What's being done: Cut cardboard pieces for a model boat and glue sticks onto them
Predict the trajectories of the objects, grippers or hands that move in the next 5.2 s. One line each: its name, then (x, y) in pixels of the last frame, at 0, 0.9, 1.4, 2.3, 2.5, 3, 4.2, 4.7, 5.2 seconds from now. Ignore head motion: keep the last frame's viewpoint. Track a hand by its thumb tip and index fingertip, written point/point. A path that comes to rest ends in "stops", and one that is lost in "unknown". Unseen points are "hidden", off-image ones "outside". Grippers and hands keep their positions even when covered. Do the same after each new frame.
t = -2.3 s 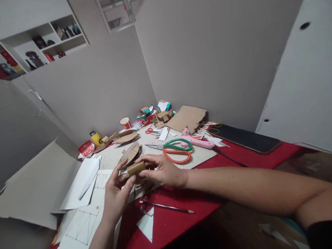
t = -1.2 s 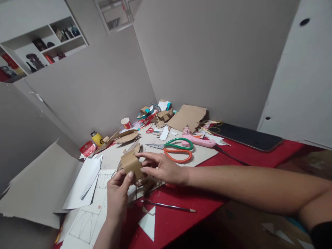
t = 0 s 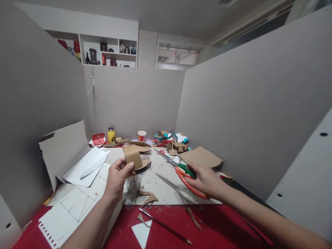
folded brown cardboard strip: (133, 157) (131, 157) (141, 157) (147, 170) (148, 169) (148, 177) (153, 177) (153, 165) (150, 162)
large scissors with orange and green handles: (181, 172) (178, 187) (183, 183) stops
left hand: (134, 163)/(133, 160) (134, 163)/(132, 162) (141, 169)/(140, 168) (144, 174)/(143, 165) (144, 174)/(143, 165) (144, 177)/(150, 171) (146, 177)/(149, 174) (145, 166)/(140, 166) (146, 167)/(144, 168)
right hand: (184, 176)/(187, 176) (178, 189)/(183, 188) (145, 176)/(140, 159) (149, 177)/(143, 163) (150, 175)/(143, 164) (153, 176)/(145, 172) (156, 175)/(150, 173) (160, 170)/(153, 164) (157, 171)/(151, 162)

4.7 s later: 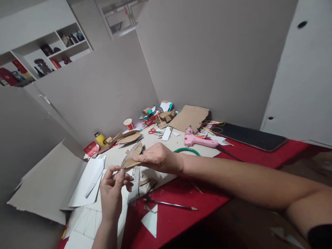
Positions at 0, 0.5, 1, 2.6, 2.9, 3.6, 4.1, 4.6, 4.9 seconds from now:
folded brown cardboard strip: (133, 163) (130, 161) (127, 159) (97, 166) (99, 163) (103, 165) stops
large scissors with orange and green handles: (183, 151) (183, 151) (183, 151) (170, 178) (164, 180) (164, 182) (167, 182) (165, 185) (164, 185)
left hand: (124, 169)/(122, 169) (126, 169)/(128, 169) (129, 171)/(129, 171) (104, 171)/(106, 173) (104, 170)/(106, 173) (107, 170)/(110, 173) (110, 170)/(114, 175) stops
right hand: (140, 164)/(133, 161) (139, 166)/(130, 161) (138, 174)/(126, 159) (158, 201)/(159, 198) (148, 197)/(162, 198) (147, 199)/(163, 201) (149, 196)/(165, 202) (149, 201)/(169, 204) (149, 201)/(167, 204)

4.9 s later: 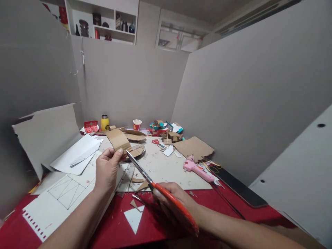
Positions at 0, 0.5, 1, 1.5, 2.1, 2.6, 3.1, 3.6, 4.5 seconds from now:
folded brown cardboard strip: (118, 141) (128, 137) (137, 132) (130, 135) (121, 137) (123, 141) (123, 141) (124, 141) (127, 142)
large scissors with orange and green handles: (156, 187) (163, 187) (170, 187) (165, 191) (156, 188) (159, 190) (160, 192) (162, 191) (161, 190)
left hand: (124, 149)/(122, 153) (172, 201)/(166, 189) unknown

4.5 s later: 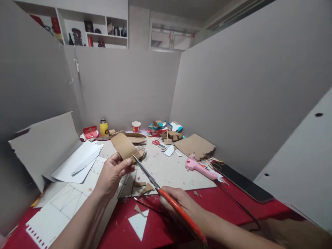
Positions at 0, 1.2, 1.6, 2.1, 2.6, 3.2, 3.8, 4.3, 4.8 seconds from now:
folded brown cardboard strip: (124, 147) (128, 148) (127, 149) (128, 151) (125, 149) (117, 143) (120, 143) stops
large scissors with orange and green handles: (163, 193) (164, 195) (164, 194) (165, 197) (163, 192) (158, 186) (157, 184) stops
left hand: (133, 158)/(132, 153) (136, 162)/(136, 157) (136, 162)/(136, 158) (137, 163)/(137, 160) (133, 160)/(133, 154) (126, 153)/(122, 146) (128, 153)/(125, 146) (130, 154)/(127, 148) (131, 154)/(127, 150)
right hand: (158, 197)/(169, 206) (160, 203)/(173, 211) (158, 199)/(170, 208) (160, 202)/(174, 212) (157, 197)/(168, 207) (157, 190)/(161, 191) stops

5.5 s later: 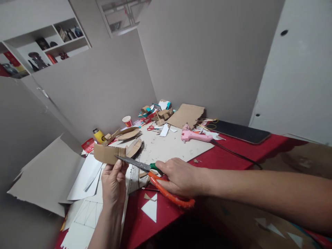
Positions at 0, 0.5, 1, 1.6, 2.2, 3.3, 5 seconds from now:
folded brown cardboard strip: (109, 154) (99, 155) (106, 154) (112, 148) (119, 147) (121, 146) (109, 145)
large scissors with orange and green handles: (154, 172) (166, 163) (165, 162) (171, 176) (172, 173) (168, 171) (144, 148)
left hand: (121, 159)/(117, 156) (108, 158)/(105, 156) (113, 158)/(110, 153) (117, 159)/(117, 155) (123, 163)/(121, 154) (125, 162)/(123, 157) (115, 160)/(116, 161)
right hand: (153, 179)/(160, 174) (169, 166)/(176, 161) (172, 164)/(176, 159) (172, 188)/(185, 184) (171, 185)/(186, 184) (164, 174)/(180, 191) (137, 159)/(143, 154)

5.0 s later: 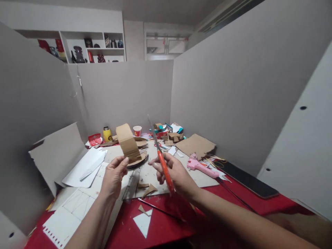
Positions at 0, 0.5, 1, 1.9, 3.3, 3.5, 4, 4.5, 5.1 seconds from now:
folded brown cardboard strip: (128, 143) (138, 155) (136, 155) (141, 155) (113, 148) (113, 149) (115, 149) (116, 150) (118, 149)
large scissors with orange and green handles: (161, 158) (160, 158) (158, 159) (157, 153) (146, 170) (145, 170) (146, 171) (148, 173) (149, 175)
left hand: (130, 158)/(128, 159) (142, 172)/(139, 171) (141, 167)/(140, 172) (143, 165)/(139, 158) (121, 155)/(119, 150) (121, 156)/(120, 153) (123, 157)/(123, 153) (124, 158)/(125, 155) (127, 159)/(126, 154)

